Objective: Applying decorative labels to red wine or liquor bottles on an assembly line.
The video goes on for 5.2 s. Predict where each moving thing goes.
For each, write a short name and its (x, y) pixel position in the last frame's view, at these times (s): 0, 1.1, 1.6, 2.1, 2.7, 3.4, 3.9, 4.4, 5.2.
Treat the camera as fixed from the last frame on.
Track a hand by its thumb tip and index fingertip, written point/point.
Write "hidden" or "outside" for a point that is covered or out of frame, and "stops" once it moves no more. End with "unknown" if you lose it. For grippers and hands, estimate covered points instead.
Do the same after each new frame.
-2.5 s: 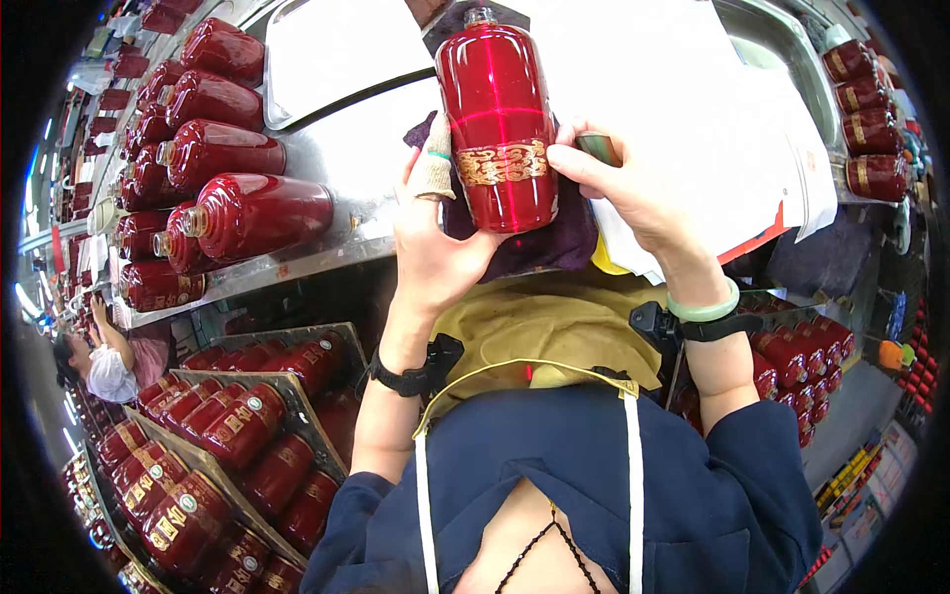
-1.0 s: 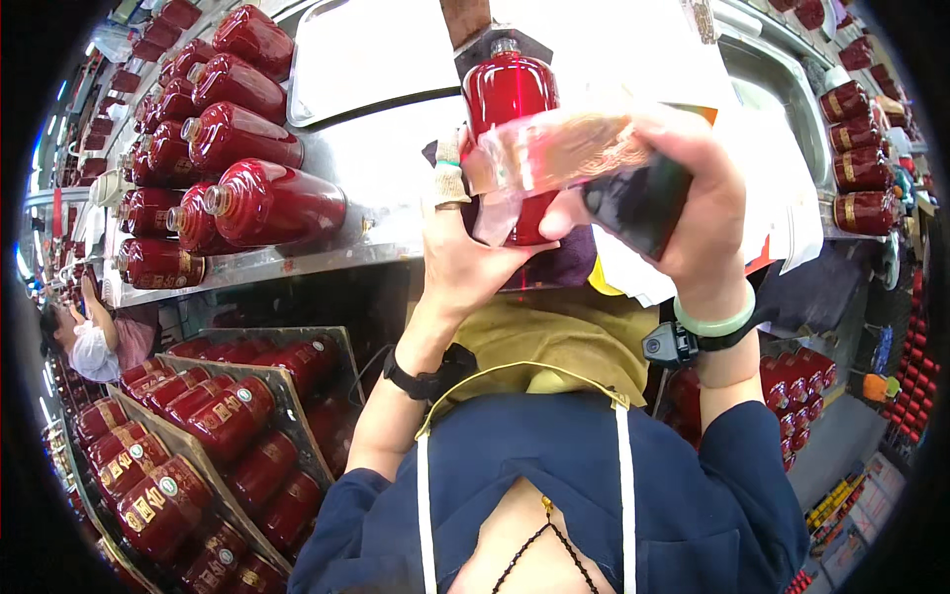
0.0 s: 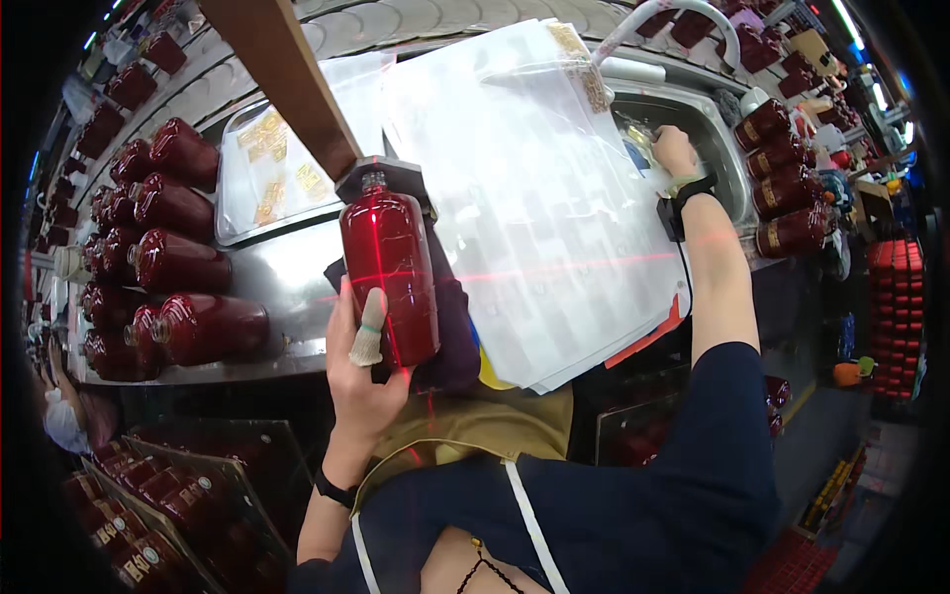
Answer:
gold decal label with green emblem: (641, 144) (398, 296) (413, 296) (413, 300) (409, 299) stops
dark green scraper card: hidden (538, 267) (526, 282) (498, 275) (486, 278) (489, 276) (488, 264) (404, 271) (480, 281)
left hand: (399, 350)/(377, 288) (351, 313)/(350, 256) (358, 304)/(348, 290) (362, 305)/(357, 288) (363, 307)/(355, 284) (364, 304)/(357, 288) (366, 303)/(354, 278) (366, 303)/(354, 276) (400, 317)/(357, 249)
right hand: (656, 137)/(659, 134) (467, 221)/(469, 182) (487, 273)/(495, 262) (449, 292)/(459, 285) (442, 283)/(452, 285) (446, 284)/(459, 288) (452, 277)/(464, 266) (440, 273)/(392, 260) (429, 311)/(436, 243)

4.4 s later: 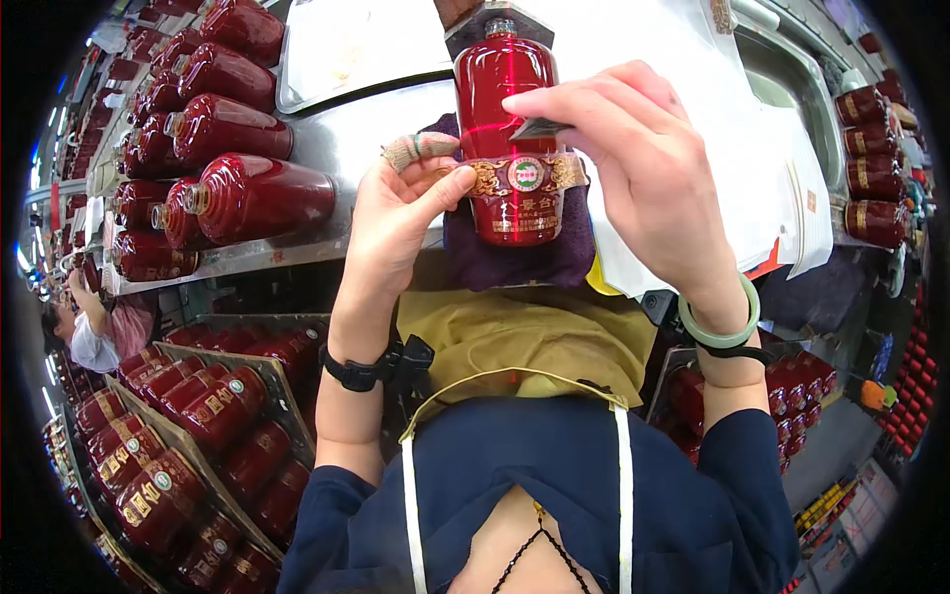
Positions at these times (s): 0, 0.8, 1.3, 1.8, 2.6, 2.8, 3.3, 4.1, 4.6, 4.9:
dark green scraper card: (540, 129) (603, 169) (607, 162) (550, 230) (588, 202) (590, 205) (601, 169) (612, 169) (604, 171) (597, 173)
left hand: (468, 174)/(452, 145) (513, 193)/(460, 113) (502, 193)/(453, 124) (480, 242)/(453, 130) (535, 262)/(471, 163) (530, 234)/(480, 141) (514, 231)/(476, 155) (525, 245)/(497, 158) (540, 244)/(516, 156) (534, 245)/(473, 154)
right hand: (582, 140)/(532, 111) (542, 192)/(552, 120) (579, 174)/(592, 107) (590, 247)/(570, 232) (518, 238)/(571, 106) (523, 244)/(556, 123) (547, 167)/(557, 126) (566, 155)/(554, 129) (555, 163)/(556, 137) (533, 174)/(551, 138)

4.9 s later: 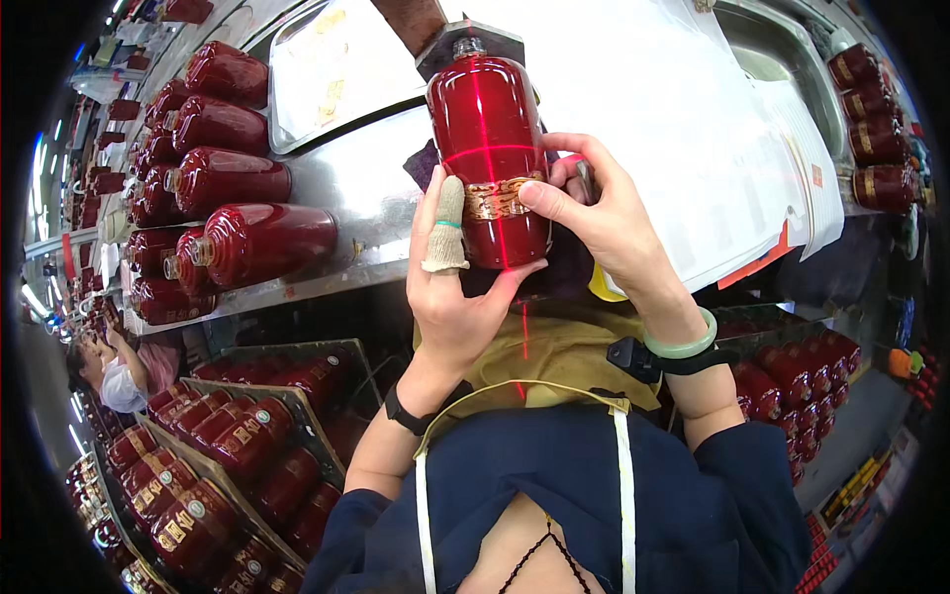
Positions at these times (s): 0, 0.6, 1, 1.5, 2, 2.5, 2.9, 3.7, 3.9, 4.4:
dark green scraper card: (585, 181) (586, 182) (586, 182) (570, 172) (576, 180) (610, 176) (597, 188) (582, 182) (582, 182) (583, 199)
left hand: (531, 260)/(457, 181) (482, 227)/(439, 162) (499, 200)/(435, 143) (503, 200)/(437, 142) (514, 239)/(421, 149) (511, 245)/(433, 149) (526, 237)/(441, 143) (478, 183)/(449, 131) (465, 180)/(445, 131) (514, 245)/(447, 160)
right hand: (518, 193)/(537, 150) (523, 192)/(537, 148) (523, 195)/(536, 149) (577, 164)/(577, 126) (581, 171)/(585, 149) (618, 159)/(617, 137) (600, 166)/(595, 142) (526, 182)/(558, 162) (531, 182)/(557, 158) (581, 182)/(589, 156)

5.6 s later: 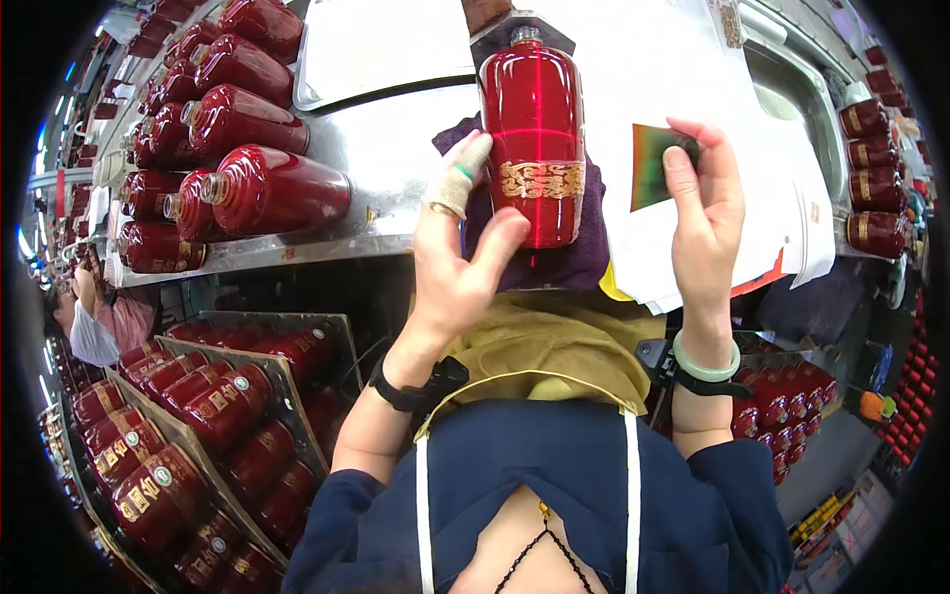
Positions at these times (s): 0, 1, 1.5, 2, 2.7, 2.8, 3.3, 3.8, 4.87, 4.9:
dark green scraper card: (661, 163) (611, 198) (611, 189) (610, 187) (533, 247) (572, 178) (501, 186) (664, 87) (523, 286) (526, 269)
left hand: (527, 221)/(484, 142) (517, 181)/(478, 132) (498, 170)/(451, 121) (528, 170)/(487, 115) (527, 235)/(500, 153) (526, 234)/(498, 151) (533, 240)/(492, 155) (530, 234)/(482, 147) (507, 191)/(482, 128) (504, 189)/(482, 128)
right hand: (669, 155)/(666, 126) (560, 195)/(588, 177) (561, 175)/(585, 170) (558, 174)/(582, 171) (582, 257)/(561, 230) (584, 245)/(563, 212) (531, 173)/(501, 139) (668, 87)/(674, 56) (572, 308)/(548, 287) (574, 297)/(552, 273)

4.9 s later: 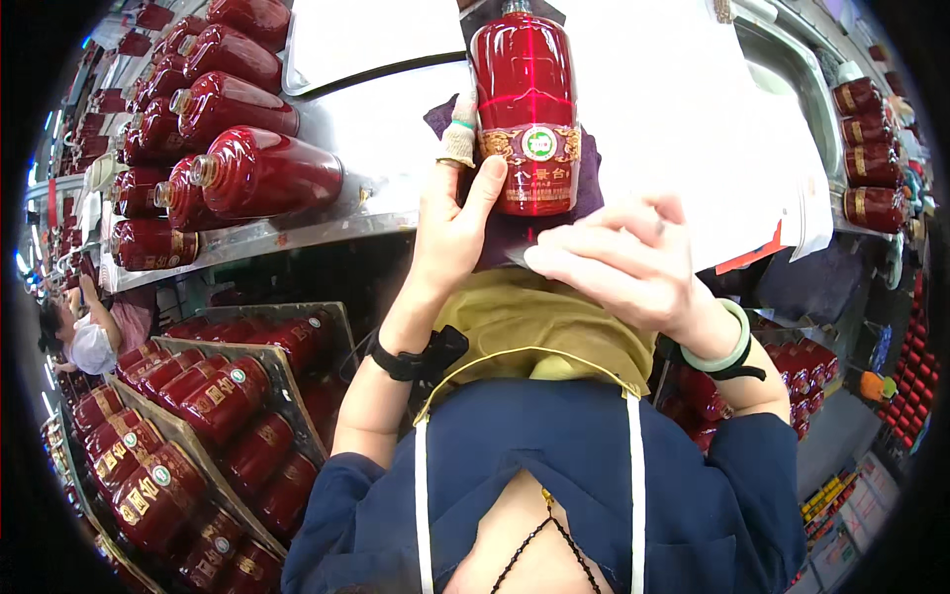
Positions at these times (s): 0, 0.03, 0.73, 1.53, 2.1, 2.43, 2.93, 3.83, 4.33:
gold decal label with green emblem: (533, 147) (532, 147) (499, 142) (512, 146) (538, 146) (535, 147) (525, 147) (527, 147) (534, 146)
dark green scraper card: (522, 255) (524, 238) (498, 172) (583, 136) (662, 114) (646, 122) (597, 145) (608, 144) (508, 217)
left hand: (501, 161)/(474, 101) (498, 159)/(473, 101) (503, 276)/(445, 119) (508, 202)/(469, 122) (528, 209)/(522, 131) (544, 218)/(544, 159) (538, 148)/(486, 74) (577, 221)/(564, 133) (528, 200)/(488, 121)
right hand: (574, 277)/(549, 255) (576, 265)/(552, 240) (540, 184)/(521, 171) (573, 208)/(554, 192) (661, 116)/(680, 98) (659, 116)/(662, 93) (551, 145)/(577, 120) (619, 114)/(609, 99) (562, 206)/(541, 189)

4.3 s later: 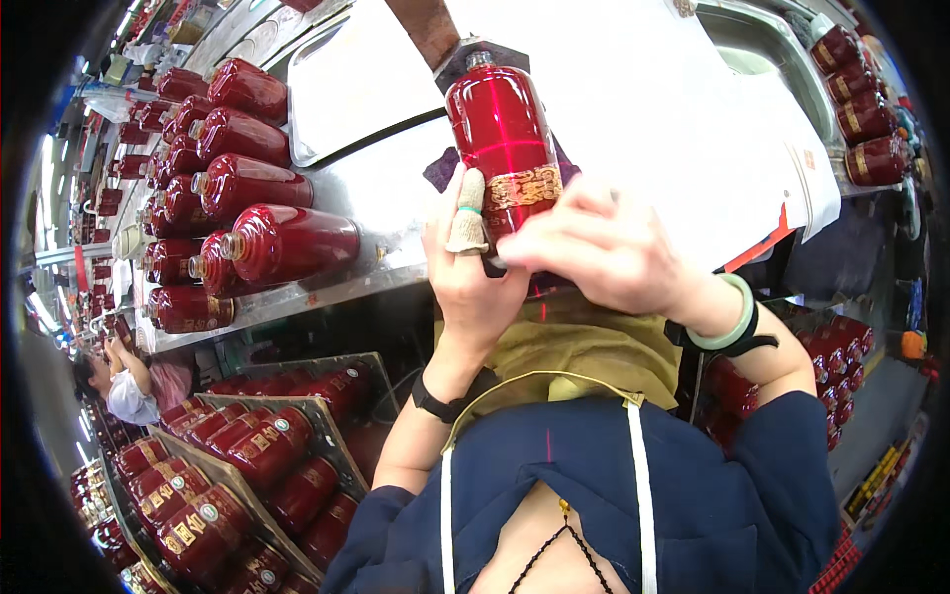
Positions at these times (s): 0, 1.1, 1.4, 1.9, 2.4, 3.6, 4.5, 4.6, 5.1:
gold decal label with green emblem: (522, 187) (521, 190) (516, 191) (515, 190) (528, 181) (523, 161) (532, 169) (533, 170) (515, 170)
dark green scraper card: (502, 260) (537, 239) (541, 161) (524, 252) (510, 250) (526, 183) (503, 186) (514, 107) (508, 252)
left hand: (528, 238)/(474, 173) (529, 241)/(482, 175) (519, 237)/(470, 171) (524, 236)/(466, 165) (542, 233)/(466, 150) (550, 219)/(482, 162) (550, 225)/(466, 169) (548, 224)/(466, 168) (536, 224)/(450, 159)
right hand: (550, 241)/(526, 229) (569, 235)/(555, 233) (577, 189)/(560, 180) (569, 238)/(548, 235) (558, 233)/(532, 229) (552, 203)/(529, 201) (522, 182)/(506, 173) (528, 125)/(512, 116) (538, 227)/(521, 224)

